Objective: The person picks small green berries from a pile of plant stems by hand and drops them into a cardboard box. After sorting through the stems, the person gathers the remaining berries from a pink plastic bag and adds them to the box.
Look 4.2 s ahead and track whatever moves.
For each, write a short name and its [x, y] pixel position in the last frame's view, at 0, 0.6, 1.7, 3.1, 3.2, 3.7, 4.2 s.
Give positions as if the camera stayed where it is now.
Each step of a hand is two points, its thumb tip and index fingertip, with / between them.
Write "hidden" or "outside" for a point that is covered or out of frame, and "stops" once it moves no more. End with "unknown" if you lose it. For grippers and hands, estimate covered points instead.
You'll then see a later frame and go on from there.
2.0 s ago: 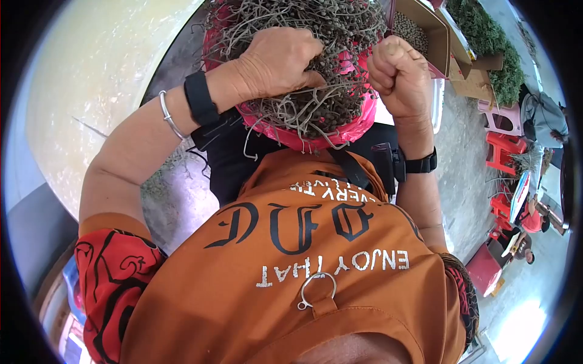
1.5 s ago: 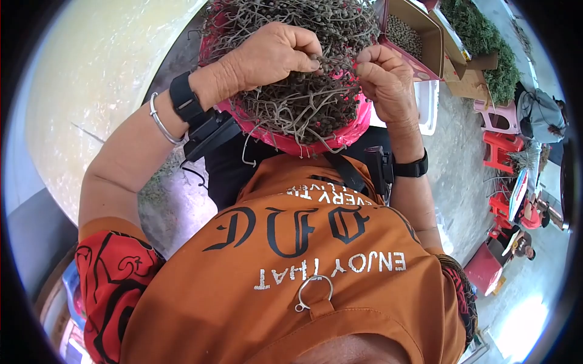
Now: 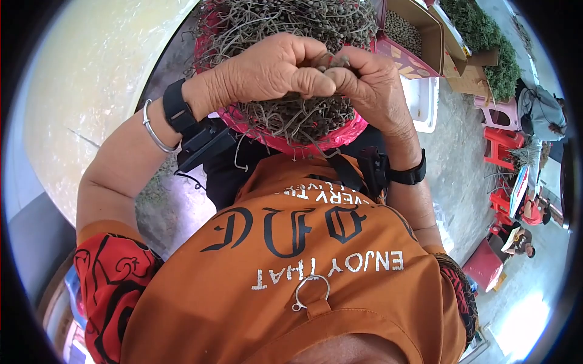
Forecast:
grey-green berry stem sprig: [332, 66] [324, 60] [321, 73] hidden hidden [295, 67] [298, 76]
left hand: [336, 84]/[324, 83] [332, 79]/[318, 85] [319, 76]/[314, 74] [314, 93]/[308, 86] [317, 82]/[308, 80] [314, 38]/[312, 51] [320, 54]/[311, 60]
right hand: [326, 69]/[329, 69] [372, 68]/[351, 73] [330, 79]/[331, 72] [319, 89]/[324, 96] [331, 79]/[330, 85] [332, 63]/[332, 65] [297, 82]/[312, 75]

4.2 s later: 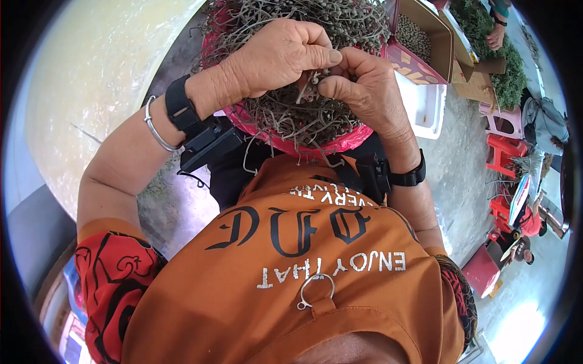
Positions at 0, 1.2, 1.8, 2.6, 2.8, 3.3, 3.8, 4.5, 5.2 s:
grey-green berry stem sprig: [314, 77] [339, 74] [338, 82] [338, 90] [336, 80] [328, 81] [334, 79] [325, 56] [312, 51]
left hand: [338, 57]/[328, 62] [339, 87]/[334, 82] [339, 94]/[328, 87] [344, 81]/[337, 79] [341, 64]/[332, 66] [342, 71]/[334, 72] [357, 75]/[350, 79] [331, 64]/[333, 59] [327, 51]/[340, 49]
right hand: [314, 84]/[328, 77] [348, 65]/[346, 70] [381, 62]/[362, 75] [358, 66]/[347, 87] [357, 55]/[346, 71] [358, 69]/[355, 74] [351, 52]/[348, 55] [334, 58]/[339, 56] [347, 60]/[352, 76]

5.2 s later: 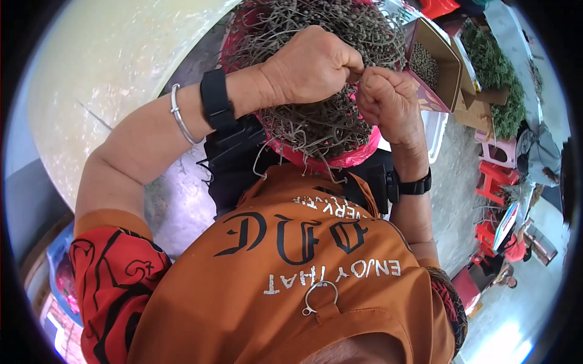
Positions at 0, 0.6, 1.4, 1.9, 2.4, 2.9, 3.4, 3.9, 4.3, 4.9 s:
grey-green berry stem sprig: [333, 69] [324, 63] [329, 72] hidden hidden hidden hidden [337, 83] [333, 77] [352, 76]
left hand: [347, 71]/[359, 71] [347, 45]/[354, 53] [351, 53]/[351, 54] [367, 69]/[371, 59] [360, 90]/[347, 86] [347, 107]/[337, 99] [358, 73]/[344, 74] [354, 54]/[351, 65] [344, 50]/[340, 60] [357, 82]/[352, 80]
right hand: [365, 83]/[366, 98] [408, 70]/[407, 75] [335, 85]/[347, 77] [354, 67]/[363, 68] [354, 78]/[363, 80] [348, 109]/[352, 111] [483, 69]/[480, 72] [469, 82]/[462, 75] [387, 85]/[386, 90] [349, 87]/[359, 87]

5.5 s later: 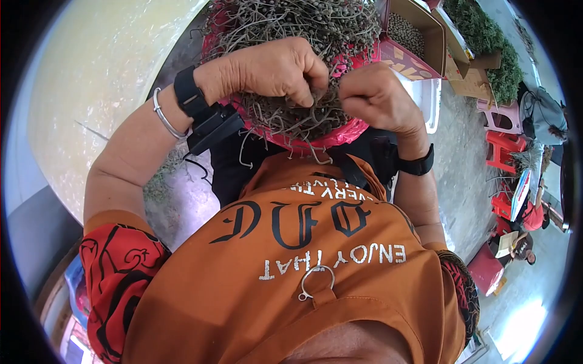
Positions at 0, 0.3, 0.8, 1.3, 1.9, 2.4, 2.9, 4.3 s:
grey-green berry stem sprig: [319, 94] [323, 76] [327, 70] [330, 76] [329, 70] [319, 63] [317, 67] [333, 75]
left hand: [308, 106]/[315, 99] [323, 84]/[322, 77] [318, 89]/[316, 82] [325, 82]/[318, 82] [329, 77]/[320, 80] [323, 43]/[320, 49] [331, 49]/[330, 55] [332, 99]/[325, 99]
right hand: [348, 102]/[351, 99] [367, 65]/[361, 72] [319, 77]/[322, 86] [320, 83]/[332, 85] [348, 69]/[347, 77] [317, 88]/[332, 76] [326, 75]/[330, 70] [339, 100]/[347, 95]

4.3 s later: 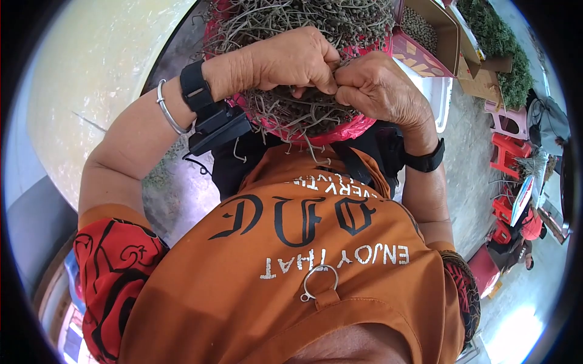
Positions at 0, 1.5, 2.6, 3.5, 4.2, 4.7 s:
grey-green berry stem sprig: [339, 66] [332, 60] [343, 49] [323, 44] [329, 51] [314, 35]
left hand: [337, 92]/[329, 90] [339, 59]/[331, 64] [351, 46]/[343, 53] [334, 49]/[324, 56] [342, 75]/[318, 63] [332, 64]/[301, 51]
right hand: [344, 93]/[353, 88] [350, 55]/[345, 73] [345, 60]/[355, 61] [347, 63]/[347, 76] [329, 69]/[326, 72] [416, 45]/[406, 47]

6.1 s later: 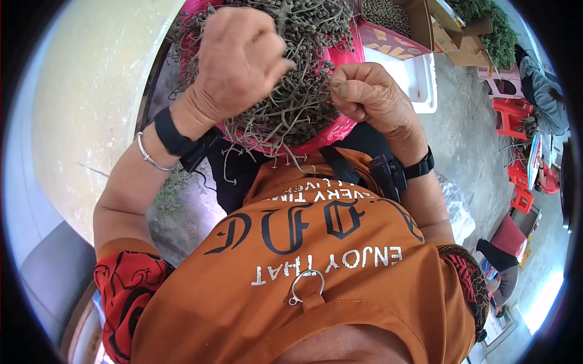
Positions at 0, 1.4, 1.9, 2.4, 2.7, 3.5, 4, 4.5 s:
grey-green berry stem sprig: hidden [289, 63] [301, 68] [298, 66] [293, 66] [280, 65] [285, 65] [302, 57]
left hand: [283, 59]/[280, 45] [290, 47]/[292, 61] [303, 70]/[289, 77] [304, 60]/[284, 76] [306, 75]/[295, 85] [282, 29]/[277, 53] [292, 43]/[287, 64] [303, 65]/[287, 79]
right hand: [339, 85]/[342, 94] [326, 39]/[333, 52] [299, 81]/[303, 83] [318, 73]/[322, 79] [285, 85]/[300, 76] [337, 49]/[336, 45] [296, 60]/[295, 48] [304, 63]/[310, 60]

